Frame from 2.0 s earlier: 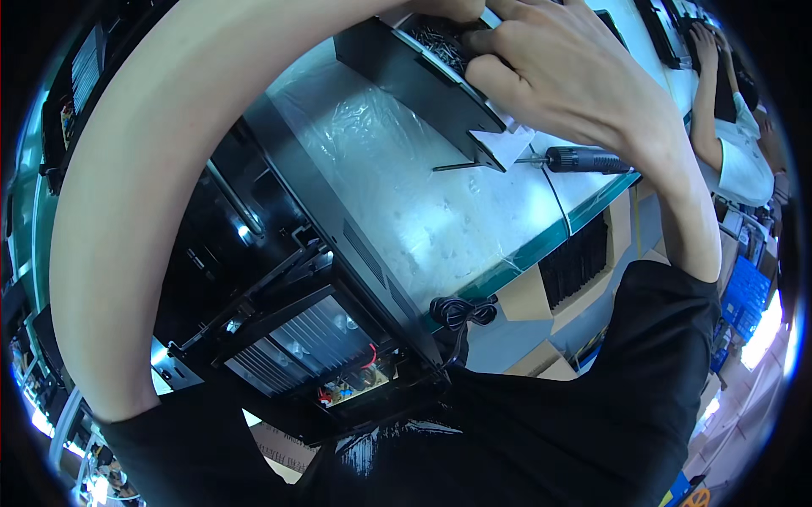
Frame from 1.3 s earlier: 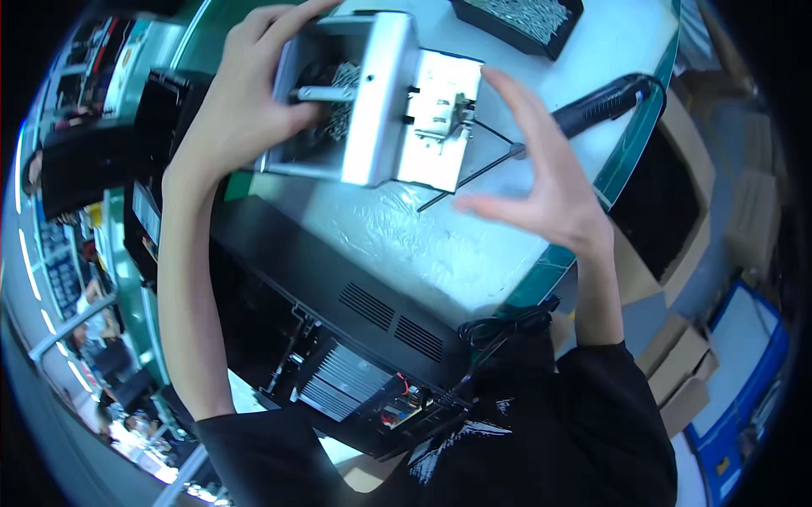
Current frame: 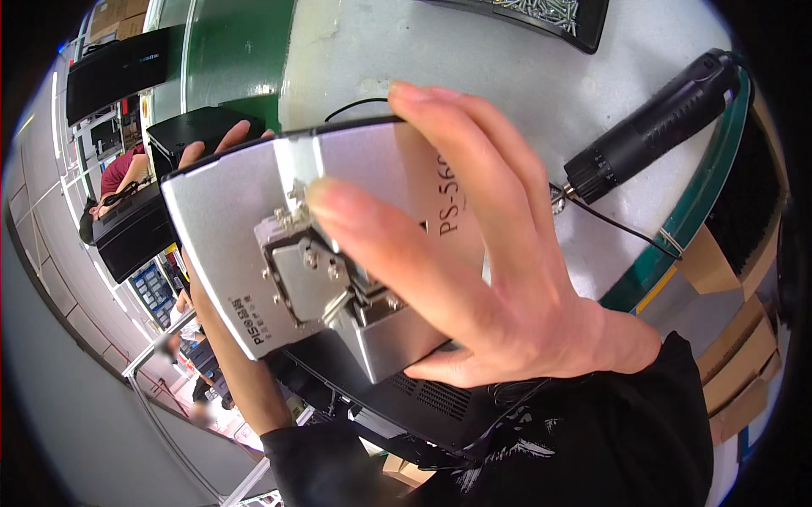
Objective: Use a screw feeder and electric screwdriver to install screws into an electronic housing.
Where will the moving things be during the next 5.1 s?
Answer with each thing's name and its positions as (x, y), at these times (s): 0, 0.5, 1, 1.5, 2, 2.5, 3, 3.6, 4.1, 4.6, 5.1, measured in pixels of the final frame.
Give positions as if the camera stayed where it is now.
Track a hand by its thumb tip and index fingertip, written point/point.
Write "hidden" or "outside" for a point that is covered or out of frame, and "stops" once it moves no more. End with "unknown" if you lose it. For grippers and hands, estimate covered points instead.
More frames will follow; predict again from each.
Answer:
silver screw feeder: (324, 241) (317, 248) (305, 256) (291, 252) (281, 267) (291, 268) (296, 258) (310, 258) (324, 253) (308, 254) (315, 254)
left hand: (191, 156)/(235, 126) (167, 122)/(203, 80) (181, 183)/(213, 143) (251, 185)/(256, 137) (183, 182)/(231, 137) (178, 178)/(227, 135) (174, 172)/(223, 131) (173, 167)/(222, 128) (179, 160)/(230, 124) (205, 163)/(253, 137) (216, 158)/(260, 135)
right hand: (373, 266)/(331, 192) (368, 262)/(382, 184) (368, 269)/(387, 190) (365, 267)/(389, 181) (372, 266)/(403, 169) (371, 268)/(404, 162) (367, 266)/(400, 146) (367, 268)/(403, 134) (379, 268)/(420, 127) (394, 288)/(442, 154) (406, 293)/(456, 157)

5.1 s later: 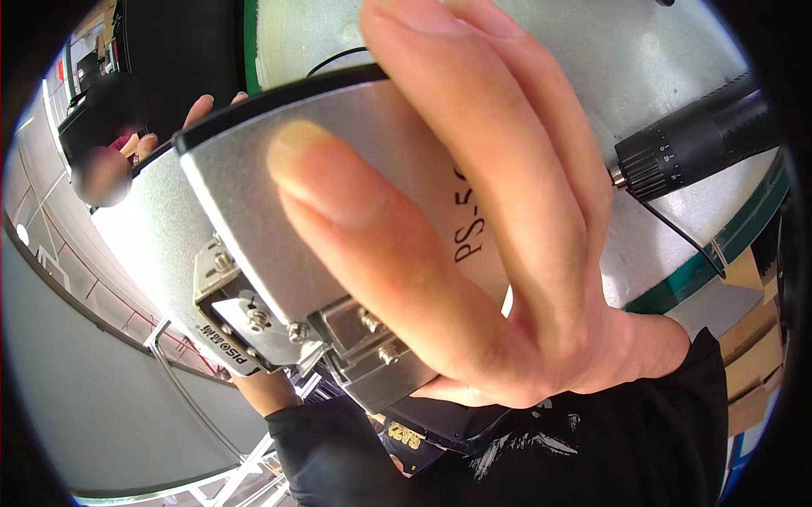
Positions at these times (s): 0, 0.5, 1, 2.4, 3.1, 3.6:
silver screw feeder: (292, 241) (311, 237) (282, 202) (314, 170) (326, 134) (388, 88)
left hand: (183, 139)/(233, 102) (166, 134)/(215, 96) (238, 207)/(194, 106) (239, 234)/(153, 145) (249, 190)/(169, 97) (301, 91)/outside
right hand: (398, 285)/(455, 122) (417, 293)/(489, 93) (432, 316)/(163, 106) (538, 238)/outside (533, 228)/outside (555, 213)/outside

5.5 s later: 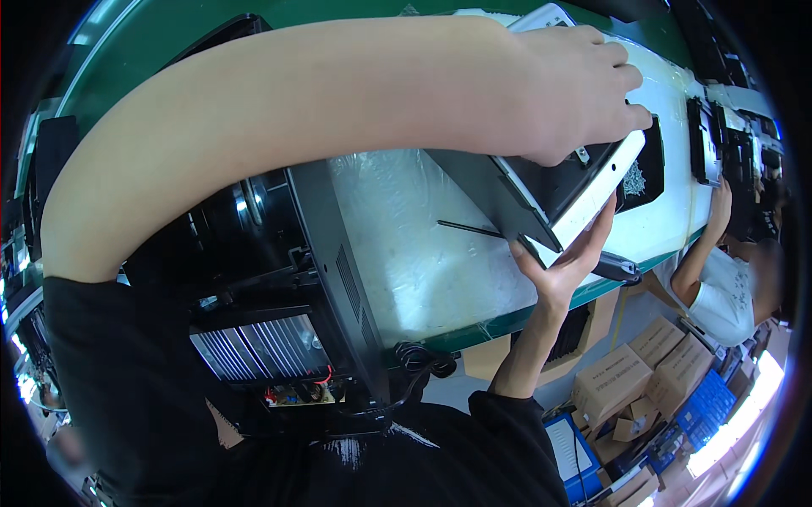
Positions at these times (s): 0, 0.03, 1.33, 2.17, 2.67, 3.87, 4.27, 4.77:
silver screw feeder: (546, 165) (544, 164) (556, 170) (558, 174) (565, 179) (562, 179) (563, 182) (545, 159)
left hand: (570, 122)/(624, 107) (569, 123)/(624, 109) (509, 98)/(577, 50) (527, 123)/(584, 75) (557, 143)/(595, 91) (521, 131)/(581, 81) (560, 126)/(590, 84) (563, 104)/(571, 92)

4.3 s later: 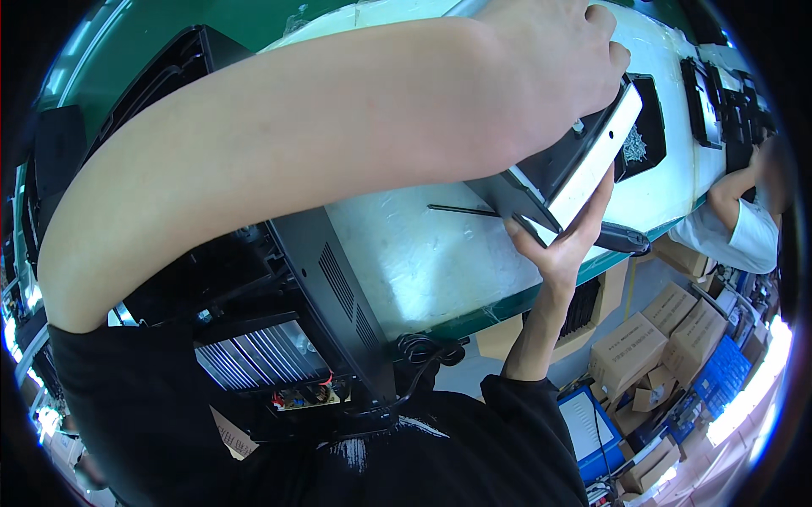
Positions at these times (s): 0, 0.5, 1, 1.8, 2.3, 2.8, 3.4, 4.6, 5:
silver screw feeder: (556, 152) (533, 129) (519, 107) (509, 108) (505, 111) (515, 135) (512, 133) (524, 99) (531, 96)
left hand: (546, 92)/(573, 44) (544, 66)/(552, 53) (533, 37)/(548, 32) (555, 53)/(576, 29) (568, 59)/(597, 38) (551, 51)/(597, 26) (560, 55)/(579, 35) (523, 51)/(593, 27) (498, 30)/(591, 24)
right hand: (511, 226)/(599, 148) (507, 226)/(594, 150) (489, 198)/(590, 137) (570, 145)/(548, 81) (545, 113)/(527, 76) (554, 128)/(541, 94) (553, 127)/(534, 91) (564, 191)/(628, 122) (474, 193)/(617, 133)

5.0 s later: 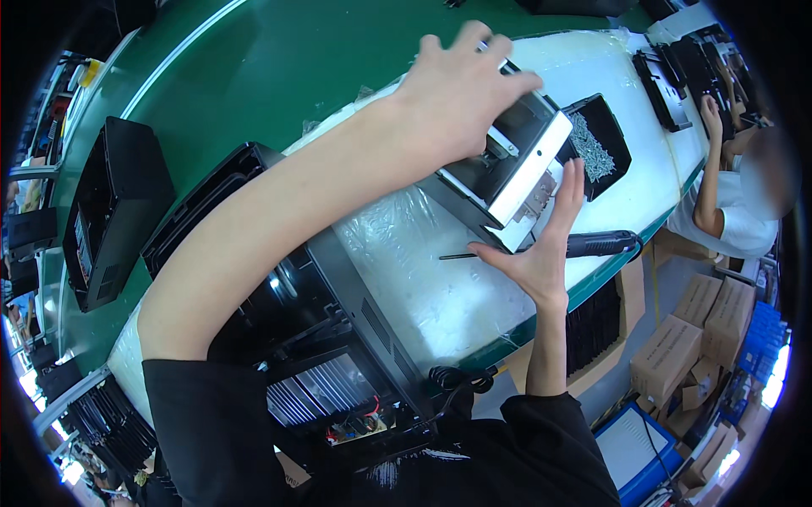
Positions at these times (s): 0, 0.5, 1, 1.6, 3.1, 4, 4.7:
silver screw feeder: (497, 155) (477, 141) (513, 173) (524, 168) (553, 182) stops
left hand: (461, 107)/(529, 77) (446, 110)/(497, 61) (466, 163)/(494, 83) (467, 148)/(510, 66) (563, 152)/(617, 106) (537, 145)/(590, 103) (530, 157)/(578, 107)
right hand: (473, 243)/(573, 161) (489, 232)/(561, 146) (578, 267)/(617, 140) (577, 255)/(624, 143) (588, 261)/(638, 161) (578, 258)/(626, 161) (577, 259)/(625, 160)

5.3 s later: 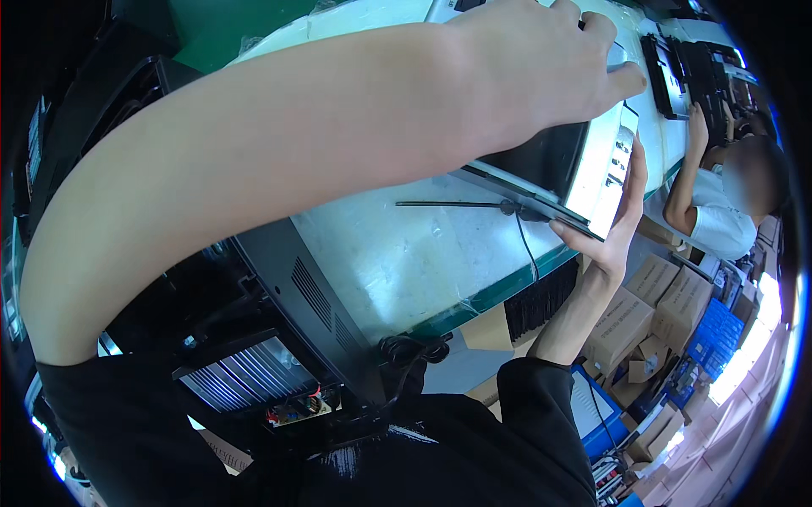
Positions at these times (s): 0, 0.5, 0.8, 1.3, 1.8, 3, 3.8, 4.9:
silver screw feeder: (546, 137) (542, 125) (528, 111) (458, 73) (491, 79) (461, 109) (465, 94) (457, 116)
left hand: (541, 82)/(617, 56) (487, 55)/outside (487, 77)/outside (481, 11)/outside (484, 32)/outside (519, 35)/(648, 25) (490, 40)/(489, 21) (474, 55)/(506, 21)
right hand: (558, 226)/(626, 128) (554, 227)/(624, 125) (553, 225)/(627, 129) (470, 184)/(564, 110) (562, 176)/(680, 134) (495, 50)/(506, 24) (543, 136)/(518, 93) (426, 127)/(460, 115)

